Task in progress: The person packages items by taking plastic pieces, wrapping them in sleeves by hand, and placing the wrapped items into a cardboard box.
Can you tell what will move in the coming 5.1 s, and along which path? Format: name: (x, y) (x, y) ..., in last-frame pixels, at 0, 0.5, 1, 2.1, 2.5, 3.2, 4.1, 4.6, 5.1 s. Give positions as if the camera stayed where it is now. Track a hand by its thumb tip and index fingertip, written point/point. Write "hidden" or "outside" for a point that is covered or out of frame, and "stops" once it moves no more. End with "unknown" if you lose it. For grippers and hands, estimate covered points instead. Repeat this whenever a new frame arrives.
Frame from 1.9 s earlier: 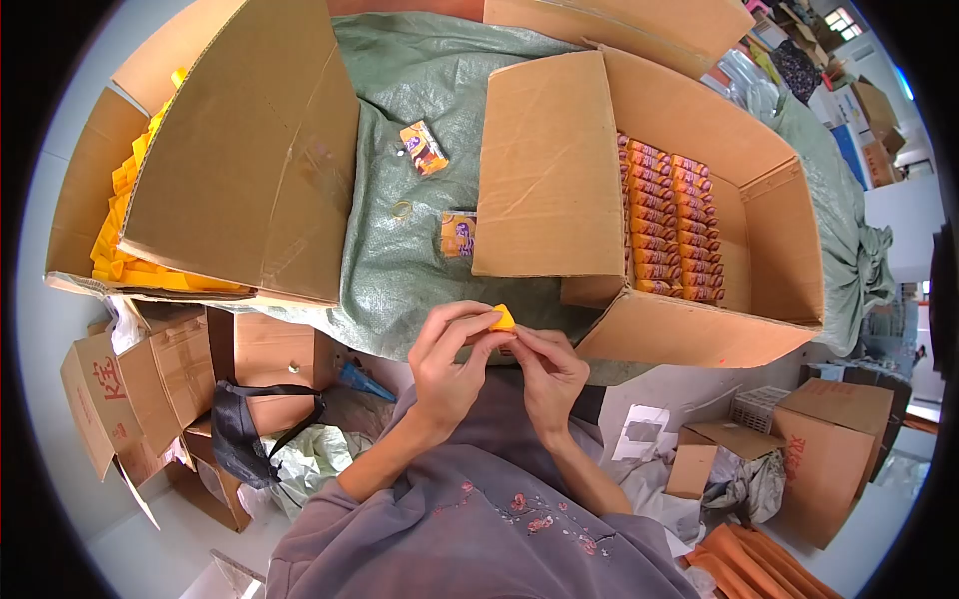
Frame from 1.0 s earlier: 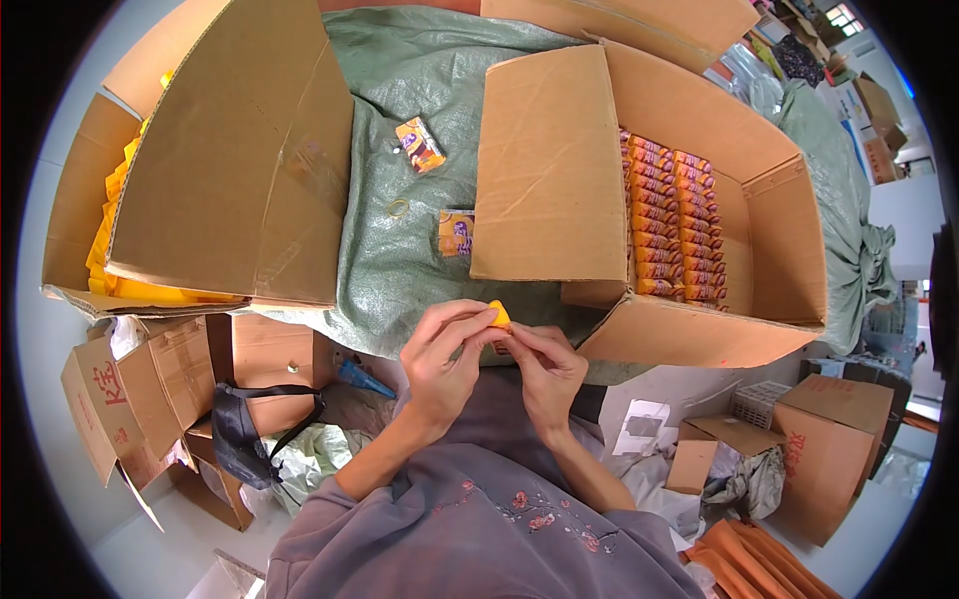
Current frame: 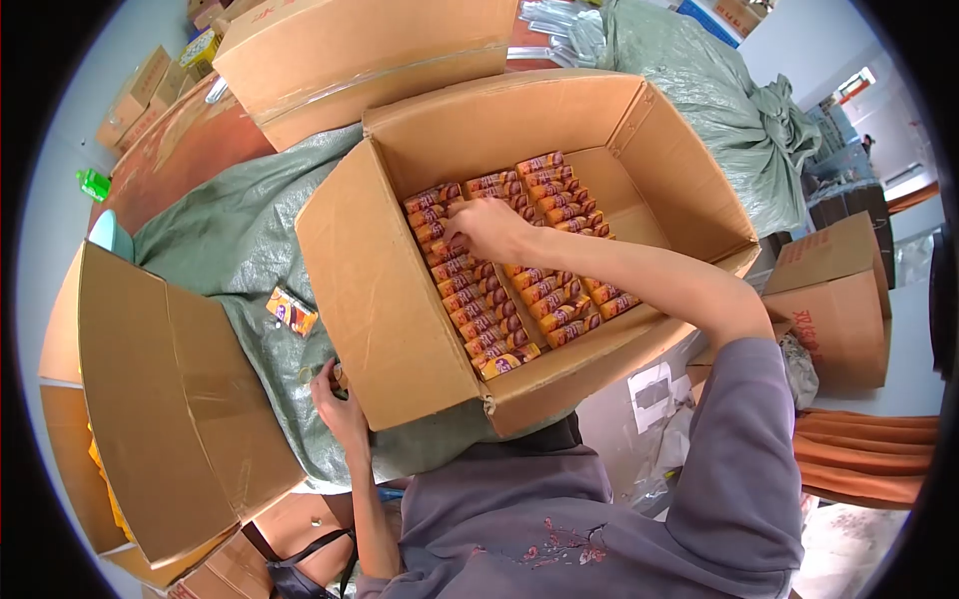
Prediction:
orange and purple printed sleeve: (339, 380) (334, 382) (365, 539) (430, 513) (421, 497) (438, 463) (438, 482) (434, 470) (437, 464)
yellow plastic piece: hidden hidden hidden hidden (310, 568) (353, 498) (386, 480) (421, 464) (427, 461)
left hand: (344, 374)/(331, 360) (325, 380)/(316, 376) (349, 559)/(308, 556) (103, 450)/(104, 432) (304, 588)/(247, 583) (371, 507)/(329, 488) (364, 477)/(365, 445) (426, 478)/(412, 465) (432, 473)/(418, 464)
right hand: (466, 238)/(453, 237) (460, 221)/(453, 216) (384, 546)/(372, 525) (430, 516)/(429, 509) (436, 495)/(431, 496) (440, 459)/(424, 453) (434, 474)/(420, 487) (437, 472)/(432, 450) (446, 471)/(441, 453)

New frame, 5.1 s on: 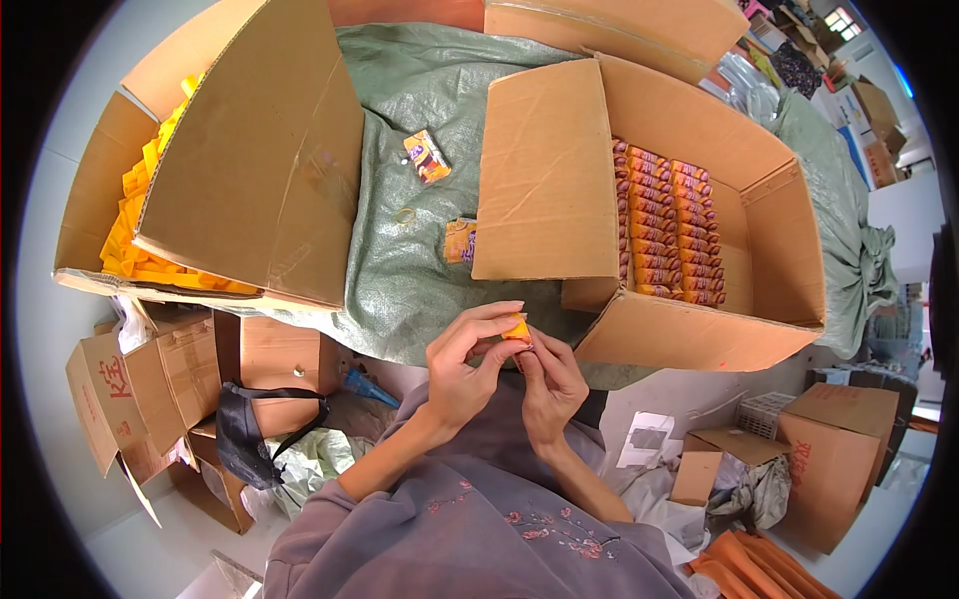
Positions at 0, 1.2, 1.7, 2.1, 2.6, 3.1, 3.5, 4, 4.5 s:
orange and purple printed sleeve: (515, 343) (670, 370) (617, 189) (610, 191) (610, 189) (616, 185) hidden hidden hidden
yellow plastic piece: (515, 331) (653, 363) (611, 187) (607, 189) (606, 187) (612, 183) hidden hidden hidden
orange and purple printed sleeve: (462, 240) (462, 240) (462, 240) (458, 228) (451, 229) (457, 228) (460, 300) (510, 367) (506, 383)
left hand: (515, 343)/(515, 323) (456, 315)/(446, 292) (460, 244)/(452, 223) (461, 238)/(446, 215) (450, 231)/(439, 217) (445, 225)/(436, 225) (392, 301)/(399, 303) unknown
right hand: (520, 354)/(529, 332) (660, 370)/(670, 349) (620, 191)/(620, 185) (608, 196)/(608, 189) (609, 195)/(616, 197) (621, 191)/(627, 188) (566, 397)/(588, 330) (491, 359)/(475, 345) (483, 375)/(473, 366)

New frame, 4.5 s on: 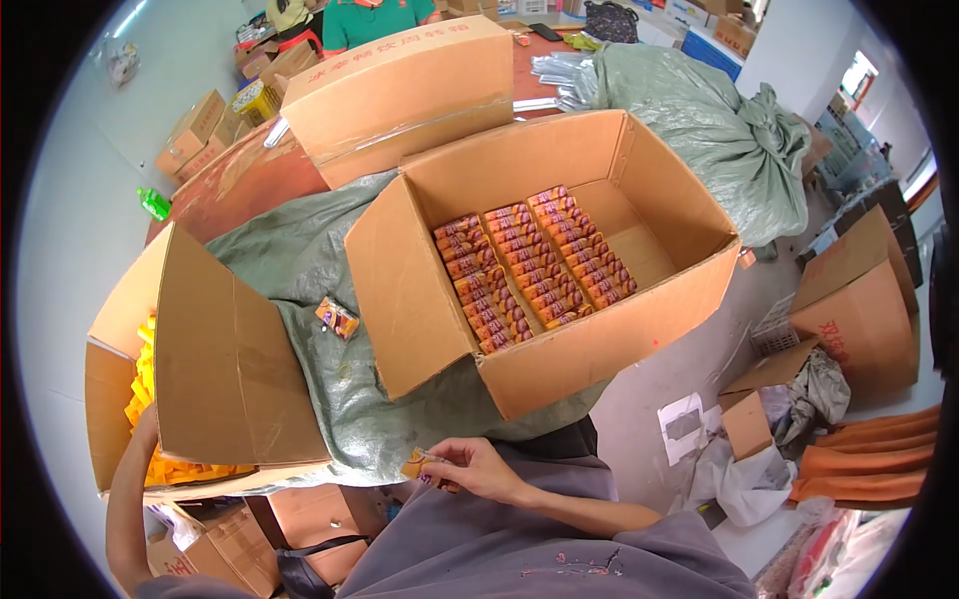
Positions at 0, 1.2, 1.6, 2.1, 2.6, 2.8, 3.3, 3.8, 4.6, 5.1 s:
orange and purple printed sleeve: (424, 466) (420, 434) (414, 449) (422, 461) (426, 462) (427, 458) (447, 454) (421, 440) (420, 436) (415, 434)
yellow plastic piece: hidden (391, 414) (371, 424) (392, 428) (407, 423) (441, 425) (464, 430) (445, 423) (450, 418) (441, 416)
left hand: (169, 375)/(174, 365) (399, 432)/(385, 407) (378, 434)/(338, 395) (392, 436)/(369, 392) (404, 427)/(389, 388) (427, 429)/(415, 392) (455, 439)/(450, 410) (442, 432)/(431, 415) (436, 422)/(432, 410) (434, 420)/(422, 406)
right hand: (425, 465)/(419, 462) (450, 428)/(440, 427) (444, 439)/(431, 435) (445, 440)/(432, 453) (450, 437)/(431, 451) (470, 426)/(452, 439) (485, 420)/(467, 431) (461, 439)/(460, 422) (463, 430)/(462, 418) (460, 429)/(457, 416)

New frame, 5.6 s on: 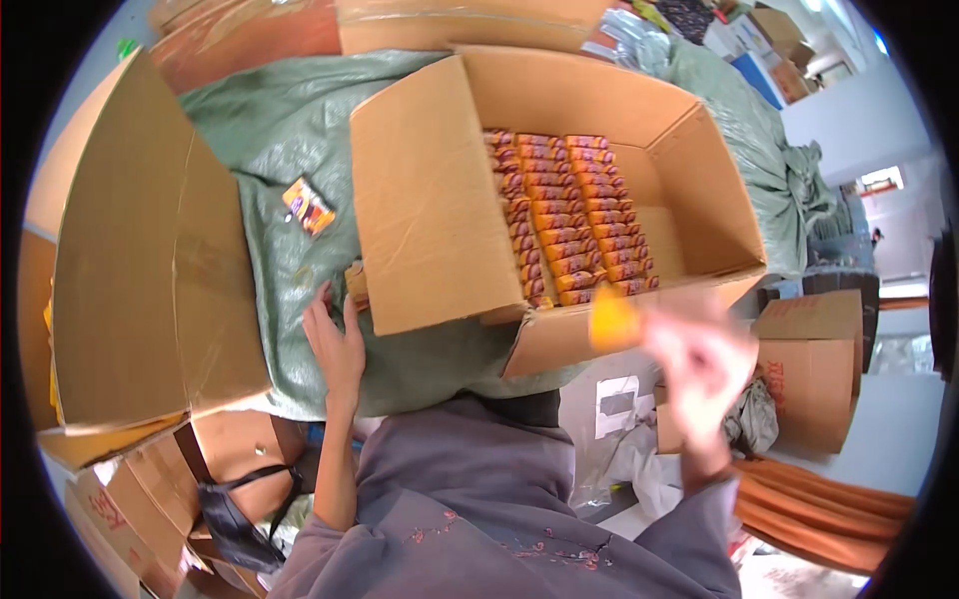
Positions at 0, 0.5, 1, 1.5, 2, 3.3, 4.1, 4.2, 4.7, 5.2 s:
orange and purple printed sleeve: (640, 325) (500, 188) (493, 191) hidden hidden hidden hidden hidden hidden hidden
yellow plastic piece: (617, 320) (496, 189) (489, 191) hidden hidden hidden hidden hidden hidden hidden
orange and purple printed sleeve: (357, 285) (357, 285) (344, 285) (348, 289) (345, 450) (392, 429) (419, 402) stops
left hand: (346, 300)/(330, 285) (364, 298)/(344, 275) (356, 286)/(342, 273) (337, 280)/(329, 281) (297, 458)/(280, 459) unknown
right hand: (637, 336)/(640, 325) (512, 188)/(510, 187) (498, 192)/(497, 185) (640, 296)/(632, 295) (365, 423)/(361, 414) (405, 404)/(404, 401) (433, 382)/(418, 364) stops

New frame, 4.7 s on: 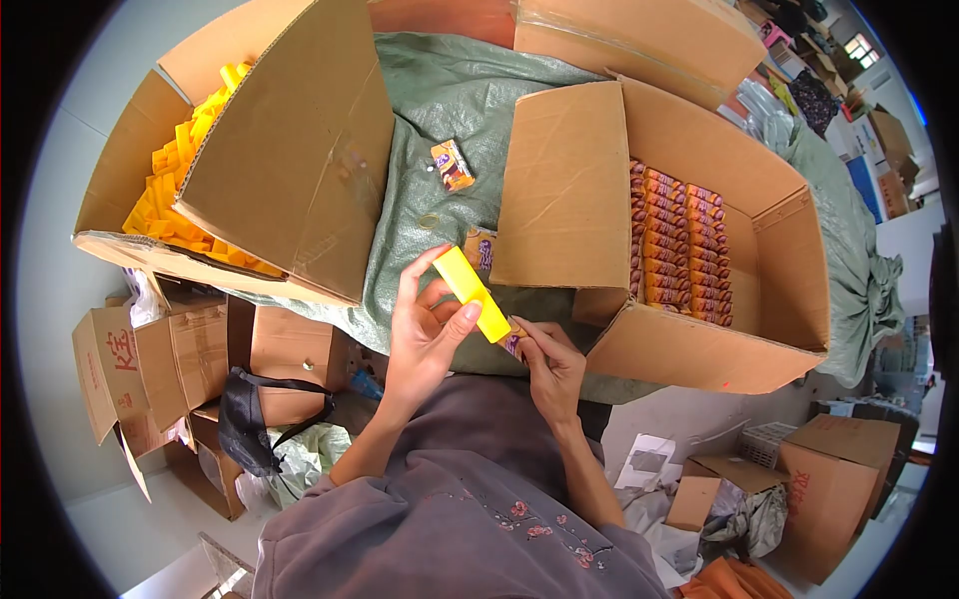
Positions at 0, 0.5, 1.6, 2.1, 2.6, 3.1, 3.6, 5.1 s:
orange and purple printed sleeve: (515, 341) (513, 342) (526, 354) (521, 344) (518, 341) (527, 349) (665, 225) hidden
yellow plastic piece: (472, 294) (471, 294) (523, 335) (521, 324) (521, 321) (527, 335) (659, 224) hidden
orange and purple printed sleeve: (481, 250) (481, 250) (481, 250) (481, 250) (481, 250) (481, 250) (481, 250) (442, 313)
left hand: (478, 309)/(445, 248) (471, 302)/(446, 249) (514, 342)/(521, 313) (510, 331)/(515, 316) (496, 323)/(516, 311) (491, 318)/(488, 296) (468, 255)/(461, 234) (405, 307)/(396, 304)
right hand: (521, 340)/(515, 319) (524, 340)/(513, 321) (541, 327)/(513, 334) (526, 345)/(531, 327) (523, 342)/(528, 326) (530, 356)/(539, 338) (671, 231)/(666, 224) (477, 327)/(483, 299)

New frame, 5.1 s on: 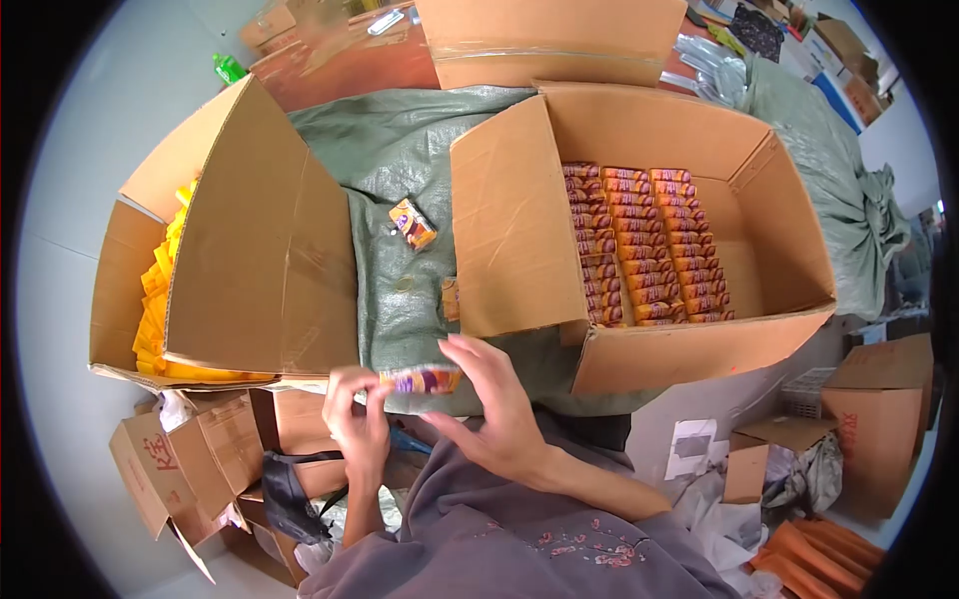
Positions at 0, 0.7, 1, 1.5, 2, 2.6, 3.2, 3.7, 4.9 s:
orange and purple printed sleeve: (418, 380) (450, 398) (453, 411) (458, 436) (466, 467) (540, 398) (521, 405) (530, 395) (556, 410)
yellow plastic piece: hidden hidden hidden hidden (230, 458) (470, 374) (494, 366) (522, 383) (548, 398)
left hand: (385, 382)/(375, 382) (199, 264)/(201, 263) (198, 266)/(202, 264) (194, 260)/(199, 257) (283, 472)/(229, 396) (480, 386)/(435, 330) (505, 391)/(467, 338) (515, 397)/(512, 377) (496, 393)/(475, 362)
right hand: (442, 394)/(439, 368) (462, 393)/(462, 387) (461, 310)/(465, 296) (470, 310)/(473, 292) (487, 463)/(485, 455) (550, 402)/(540, 388) (529, 402)/(515, 388) (540, 390)/(524, 380) (555, 416)/(562, 399)

